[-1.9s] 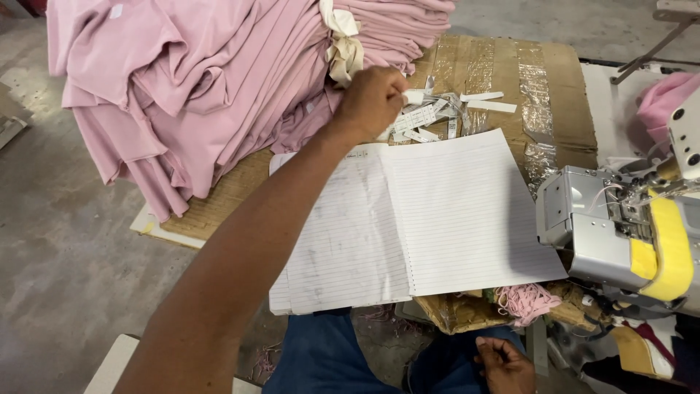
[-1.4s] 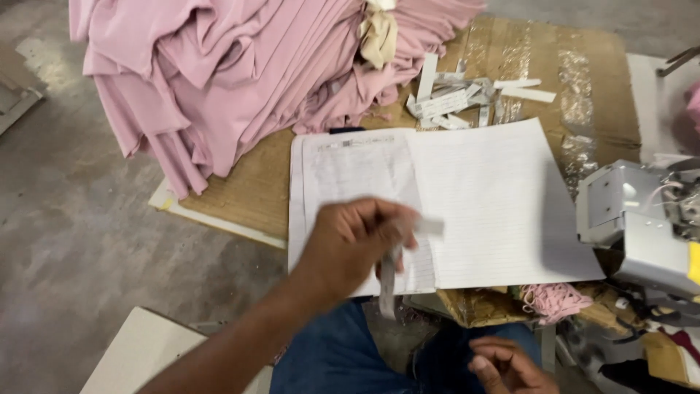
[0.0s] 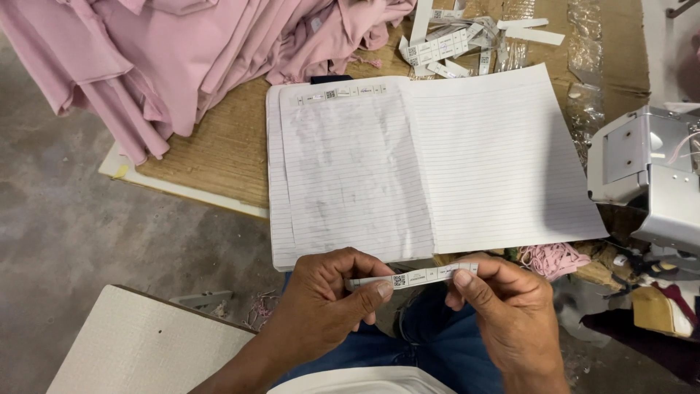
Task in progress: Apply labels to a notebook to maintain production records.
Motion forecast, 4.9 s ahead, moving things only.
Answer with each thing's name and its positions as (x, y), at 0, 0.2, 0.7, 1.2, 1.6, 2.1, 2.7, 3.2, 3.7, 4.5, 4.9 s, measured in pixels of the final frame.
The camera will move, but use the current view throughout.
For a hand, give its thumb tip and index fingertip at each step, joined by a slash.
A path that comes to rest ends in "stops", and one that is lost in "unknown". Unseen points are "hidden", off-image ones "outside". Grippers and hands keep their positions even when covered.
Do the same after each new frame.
white QR-code label strip: (413, 278) (411, 269) (347, 151) (345, 134) (346, 137) (346, 134) (345, 130) (349, 130) (355, 125) stops
left hand: (393, 285)/(392, 286) (372, 273)/(372, 276) (298, 157)/(297, 168) (303, 136)/(291, 151) (306, 142)/(295, 154) (308, 137)/(295, 149) (305, 125)/(298, 116) (336, 147)/(342, 118) (308, 117)/(323, 88) (317, 142)/(322, 87) (292, 119)/(302, 93)
right hand: (460, 275)/(453, 272) (455, 270)/(457, 266) (396, 140)/(404, 148) (392, 124)/(402, 136) (390, 127)/(402, 138) (390, 123)/(401, 135) (399, 116)/(405, 127) (447, 135)/(451, 141) (484, 348)/(484, 328) (452, 311)/(453, 319) (448, 311)/(450, 317)

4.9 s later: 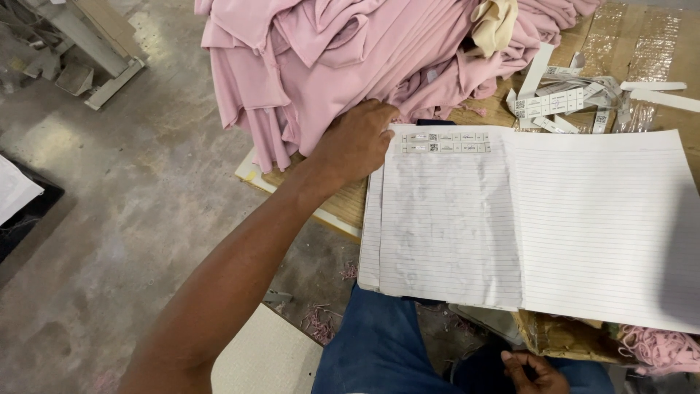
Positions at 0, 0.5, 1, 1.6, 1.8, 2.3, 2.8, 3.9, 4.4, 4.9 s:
white QR-code label strip: (666, 101) (666, 101) (666, 101) (666, 101) (666, 101) (662, 94) (582, 4) hidden (516, 122) (499, 245)
open lined notebook: (513, 217) (513, 217) (513, 217) (513, 217) (513, 217) (513, 217) (513, 217) hidden (493, 249) (503, 215)
left hand: (387, 132)/(399, 112) (423, 135)/(390, 116) (416, 127)/(407, 106) (521, 100)/(521, 88) (579, 97)/(592, 70) (602, 110)/(616, 109) (598, 8)/(595, 13) (580, 126)/(584, 133) (532, 111)/(534, 116) (517, 211)/(508, 214)
right hand: (504, 351)/(505, 358) (503, 353)/(503, 361) (498, 354)/(498, 362) (497, 351)/(492, 356) (503, 344)/(505, 367) (502, 342)/(502, 354) (547, 391)/(538, 371) unknown

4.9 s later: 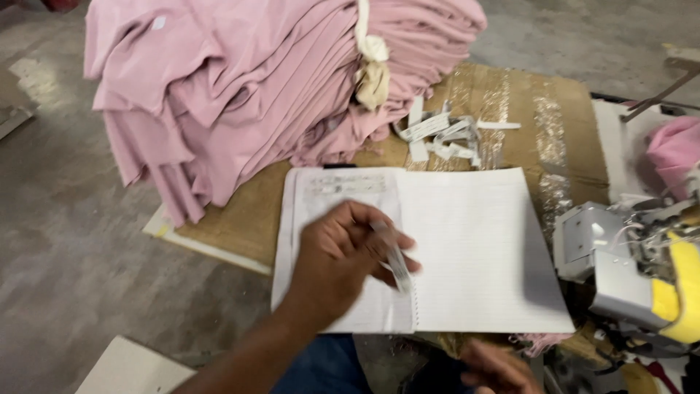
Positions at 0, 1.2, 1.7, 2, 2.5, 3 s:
white QR-code label strip: (393, 257) (386, 310) (336, 223) (329, 188) stops
left hand: (395, 228)/(392, 230) (357, 293)/(349, 277) (307, 222)/(302, 213) (307, 188)/(300, 179) (310, 189)/(299, 179) (303, 190)/(295, 177)
right hand: (475, 377)/(474, 332) (428, 326)/(426, 323) (389, 220)/(394, 227) (371, 185)/(381, 196) stops

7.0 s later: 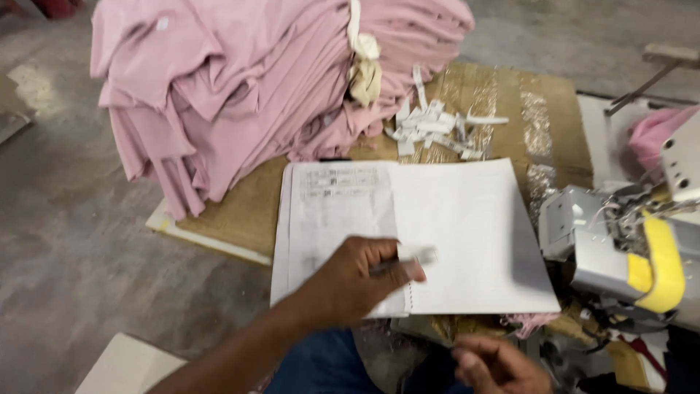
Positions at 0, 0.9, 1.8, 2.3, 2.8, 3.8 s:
white QR-code label strip: (413, 255) (387, 346) (381, 340) (372, 340) (336, 327) (324, 213)
left hand: (417, 269)/(414, 281) (389, 361)/(385, 391) (381, 353)/(382, 338) (380, 362)/(381, 342) (328, 333)/(328, 337) (308, 214)/(302, 221)

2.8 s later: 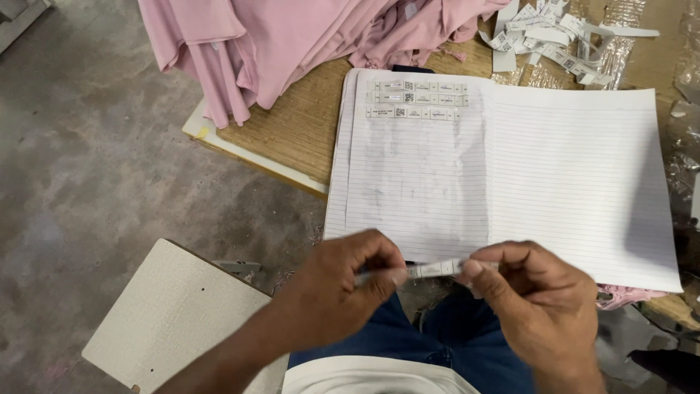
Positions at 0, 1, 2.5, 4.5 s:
white QR-code label strip: (422, 270) (410, 134) (413, 132) (428, 129)
left hand: (402, 272)/(398, 276) (375, 128)/(366, 137) (432, 162)/(424, 88) (627, 68)/(605, 74)
right hand: (469, 266)/(472, 258) (448, 128)/(456, 142) (484, 319)/(481, 314) (512, 310)/(509, 308)

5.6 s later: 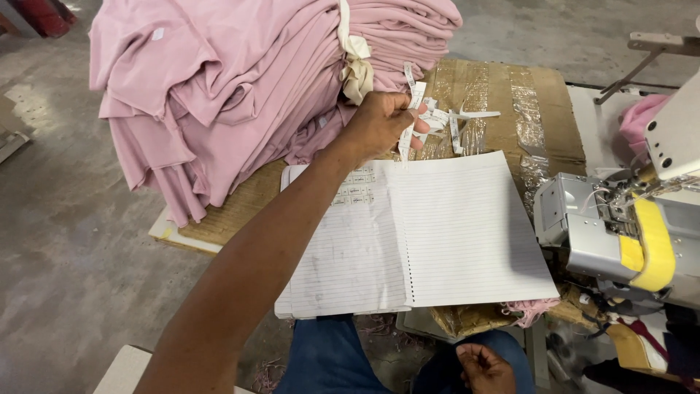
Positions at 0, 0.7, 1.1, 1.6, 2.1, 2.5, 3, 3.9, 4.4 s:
white QR-code label strip: (410, 120) (404, 268) (373, 302) (365, 301) (364, 303) (359, 299) (357, 299) (359, 297) (350, 281)
left hand: (415, 114)/(421, 124) (398, 238)/(413, 232) (360, 275)/(373, 261) (350, 283)/(364, 273) (335, 289)/(348, 282) (331, 289)/(342, 280) (326, 290)/(339, 282) (319, 293)/(325, 289) (306, 281)/(306, 283)
right hand: (460, 347)/(458, 351) (436, 336)/(426, 316) (403, 336)/(398, 327) (394, 341)/(392, 333) (418, 310)/(416, 321) (416, 302)/(412, 307) (412, 299)/(410, 304) (415, 291)/(415, 299) (406, 272)/(408, 279)

